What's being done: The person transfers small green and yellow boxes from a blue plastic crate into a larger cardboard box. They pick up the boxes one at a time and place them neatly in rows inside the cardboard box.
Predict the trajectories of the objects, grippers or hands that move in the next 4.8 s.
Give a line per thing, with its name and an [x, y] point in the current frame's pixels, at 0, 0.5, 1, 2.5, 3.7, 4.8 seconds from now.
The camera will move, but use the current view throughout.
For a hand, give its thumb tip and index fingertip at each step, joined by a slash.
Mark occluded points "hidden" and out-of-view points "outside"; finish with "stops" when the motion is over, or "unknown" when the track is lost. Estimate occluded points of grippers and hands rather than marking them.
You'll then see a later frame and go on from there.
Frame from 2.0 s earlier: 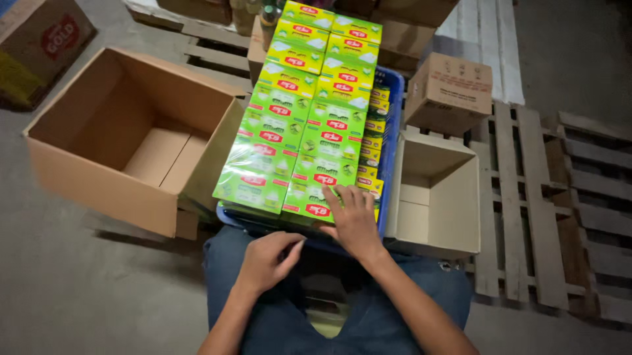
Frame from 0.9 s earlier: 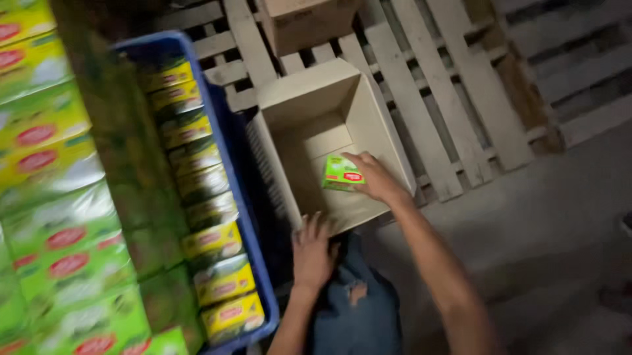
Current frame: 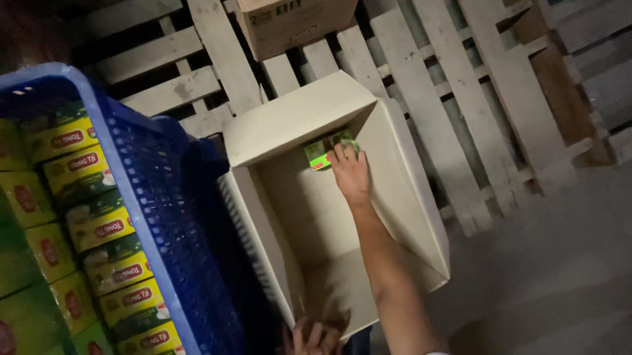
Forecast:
green tea box: [330, 151] [328, 147] [324, 148] [314, 154] stops
left hand: [343, 345]/[339, 330] [341, 338]/[341, 331] [338, 334]/[345, 311] outside outside outside
right hand: [339, 161]/[333, 152] [337, 173]/[335, 150] [340, 175]/[333, 152] [335, 231]/[328, 206] outside/[293, 343] outside

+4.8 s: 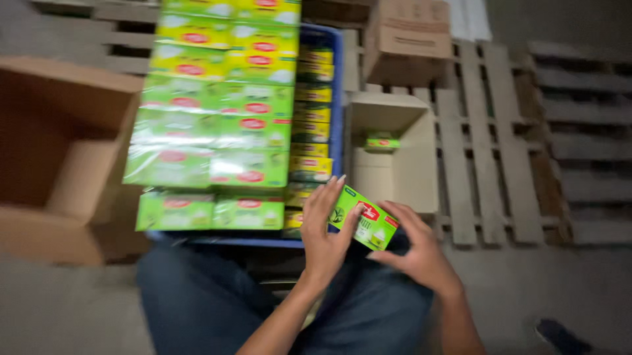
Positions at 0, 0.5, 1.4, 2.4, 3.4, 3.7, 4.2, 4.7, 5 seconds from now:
green tea box: [363, 219] [402, 182] [381, 157] [379, 158] [382, 152] stops
green tea box: [168, 166] [168, 166] [168, 166] [168, 166] [168, 166] [168, 166] [172, 160] [125, 174] [135, 201]
left hand: [363, 209]/[342, 180] [383, 196]/[374, 172] [356, 224]/[363, 211] [357, 235]/[363, 218] [288, 252]/[294, 236] [141, 198]/[132, 190] [129, 155]/[124, 137] [83, 178]/[67, 163] [82, 207]/[66, 185]
right hand: [370, 250]/[382, 201] [402, 201]/[409, 169] [388, 164]/[381, 147] [386, 163]/[383, 147] [347, 213]/[347, 216] [360, 197]/[362, 200] [355, 194]/[355, 194] stops

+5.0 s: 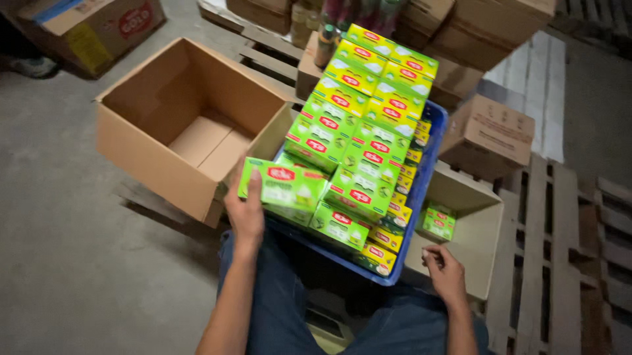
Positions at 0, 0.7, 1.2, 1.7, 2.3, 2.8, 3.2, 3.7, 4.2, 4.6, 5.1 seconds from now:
green tea box: [283, 184] [410, 273] [426, 261] [463, 246] [436, 245] [428, 245] [430, 245] [453, 239] stops
pale open cardboard box: [454, 232] [454, 232] [454, 232] [454, 232] [454, 232] [454, 232] [454, 232] [454, 232] [435, 225] [441, 226] [454, 225]
left hand: [257, 174]/[246, 154] [406, 252]/[404, 235] [422, 247]/[416, 231] [449, 255]/[456, 232] [434, 264]/[438, 247] [433, 260]/[435, 249] [434, 263]/[437, 249] [438, 262]/[440, 248] [435, 261]/[437, 251] [433, 260]/[436, 250] [417, 264]/[421, 236]
right hand: [427, 253]/[424, 253] [456, 267]/[426, 252] [414, 282]/[436, 246] [462, 263]/[478, 242] [442, 252]/[438, 232] [435, 253]/[430, 231] [435, 252]/[432, 231] [480, 242]/[483, 233] [474, 271]/[475, 267] [488, 275]/[491, 274] [491, 274]/[494, 272]

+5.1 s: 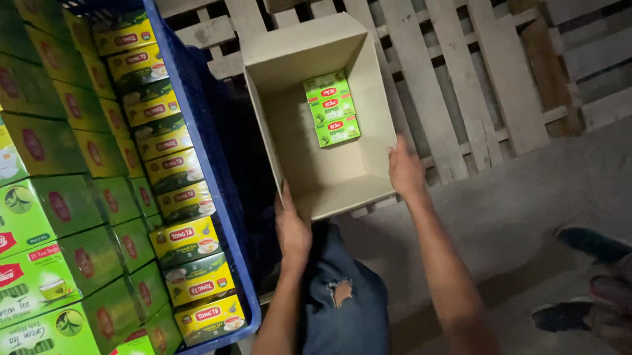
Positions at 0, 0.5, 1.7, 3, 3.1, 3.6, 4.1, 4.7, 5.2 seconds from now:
left hand: [302, 218]/[285, 181] [295, 228]/[287, 183] [298, 221]/[286, 173] [320, 233]/[302, 202] [322, 241]/[304, 212] [327, 297]/[311, 258] [302, 348]/[294, 295] outside outside
right hand: [390, 152]/[395, 142] [392, 151]/[400, 142] [399, 143]/[404, 123] [373, 162]/[385, 141] [370, 168]/[377, 150] [354, 203]/[350, 186] [311, 222]/[309, 199] [295, 222]/[289, 210] [281, 211]/[282, 196]

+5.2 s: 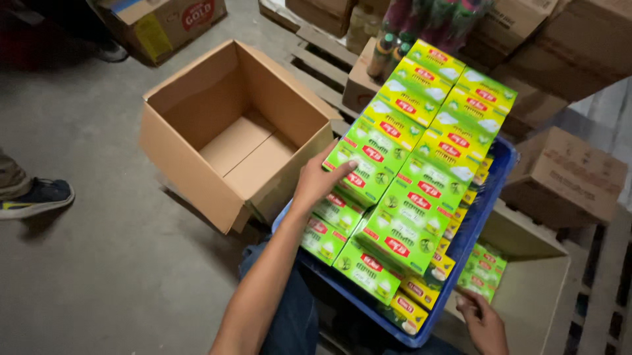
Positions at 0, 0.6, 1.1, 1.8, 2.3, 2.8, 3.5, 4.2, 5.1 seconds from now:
green tea box: [357, 172] [313, 154] [513, 325] [509, 308] [468, 307] [457, 303] [448, 306] [464, 296] [464, 296]
green tea box: [402, 238] [402, 238] [402, 238] [402, 238] [402, 238] [402, 238] [402, 238] [402, 238] [389, 234]
left hand: [352, 161]/[336, 137] [305, 150]/[285, 131] [522, 318]/[517, 276] [467, 328]/[474, 306] [450, 335]/[463, 318] [454, 335]/[464, 319] [449, 335]/[463, 320] outside/[508, 346] [368, 250]/[373, 203]
right hand: [459, 299]/[459, 291] [482, 299]/[480, 290] [496, 353]/[565, 323] [504, 327]/[532, 308] [473, 323]/[475, 296] [465, 318]/[462, 291] [447, 322]/[450, 318] [497, 309]/[497, 302] [434, 306]/[432, 303]

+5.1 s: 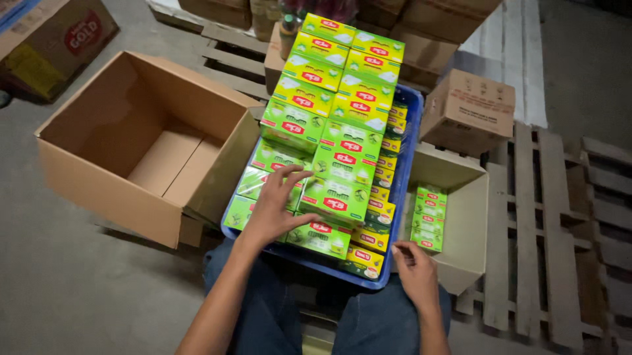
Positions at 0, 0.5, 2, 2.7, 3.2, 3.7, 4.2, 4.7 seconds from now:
green tea box: [336, 198] [329, 202] [447, 240] [424, 253] [419, 258] [417, 259] [422, 259] [422, 259]
left hand: [321, 218]/[312, 174] [315, 218]/[309, 177] [439, 251]/[446, 210] [431, 246]/[437, 224] [427, 249]/[429, 225] [423, 249]/[426, 232] stops
right hand: [395, 249]/[394, 248] [393, 244]/[392, 241] [443, 260]/[449, 225] [435, 260]/[424, 245] [407, 246]/[419, 251] [411, 250]/[414, 255] [415, 254]/[401, 250] [402, 241]/[398, 225]

